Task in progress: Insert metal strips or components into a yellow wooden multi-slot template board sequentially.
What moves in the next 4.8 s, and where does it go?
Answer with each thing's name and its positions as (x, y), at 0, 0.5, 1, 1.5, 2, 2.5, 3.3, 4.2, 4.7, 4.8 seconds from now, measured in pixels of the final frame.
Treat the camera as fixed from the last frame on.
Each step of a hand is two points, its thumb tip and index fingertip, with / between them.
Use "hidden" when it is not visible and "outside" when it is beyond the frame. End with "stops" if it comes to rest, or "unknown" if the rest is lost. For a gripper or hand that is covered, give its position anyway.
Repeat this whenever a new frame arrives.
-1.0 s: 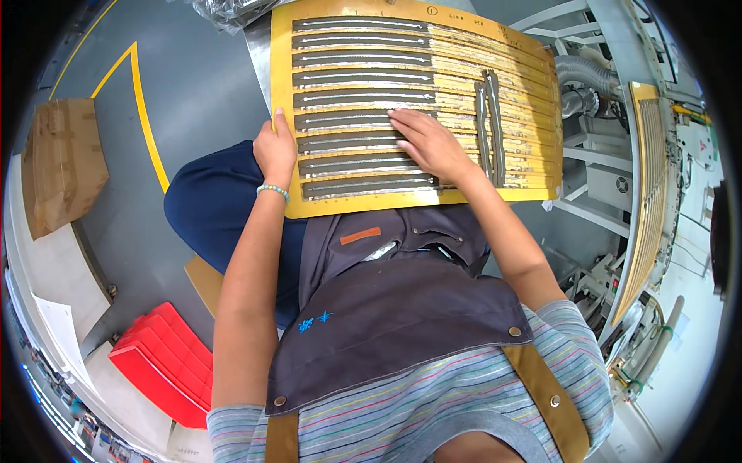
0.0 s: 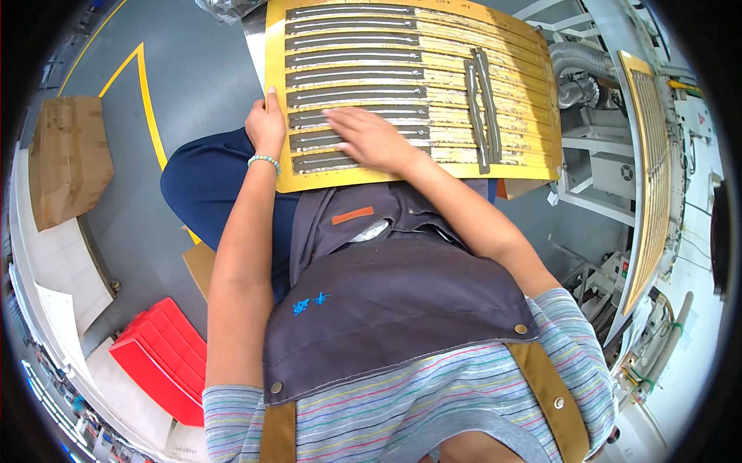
bunch of gray zipper strips: (482, 109) (482, 109) (482, 109) (482, 109) (482, 109) (482, 109) (481, 98) outside hidden hidden
left hand: (271, 88)/(272, 107) (255, 146)/(255, 139) (282, 175)/(280, 163) (231, 187)/(228, 177) (246, 186)/(244, 178) (326, 197)/(326, 174) (298, 160)/(269, 154) (276, 147)/(264, 131) (287, 139)/(276, 123) (280, 144)/(269, 129)
right hand: (340, 147)/(330, 119) (411, 160)/(404, 138) (312, 176)/(298, 147) (414, 181)/(400, 158) (307, 201)/(289, 172) (480, 164)/(474, 150) (486, 141)/(497, 134) outside unknown

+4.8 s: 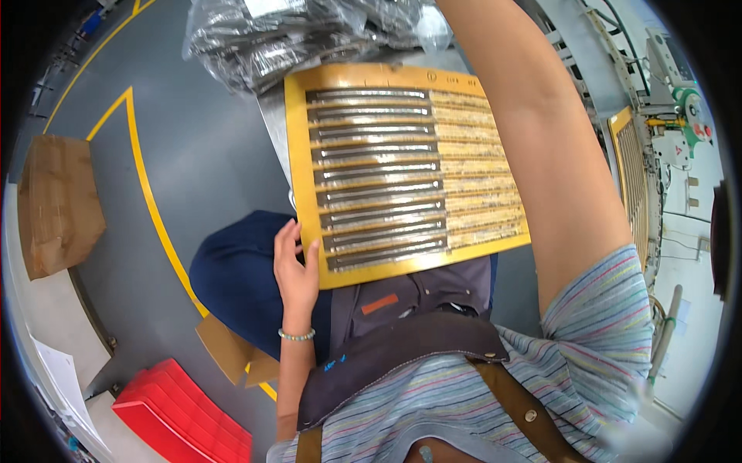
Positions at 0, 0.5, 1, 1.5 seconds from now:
left hand: (316, 239)/(302, 223) (322, 221)/(293, 207) (331, 211)/(294, 201) (326, 212)/(290, 203)
right hand: outside (392, 185)/(410, 147) (290, 179)/(307, 136) (430, 161)/(426, 134)

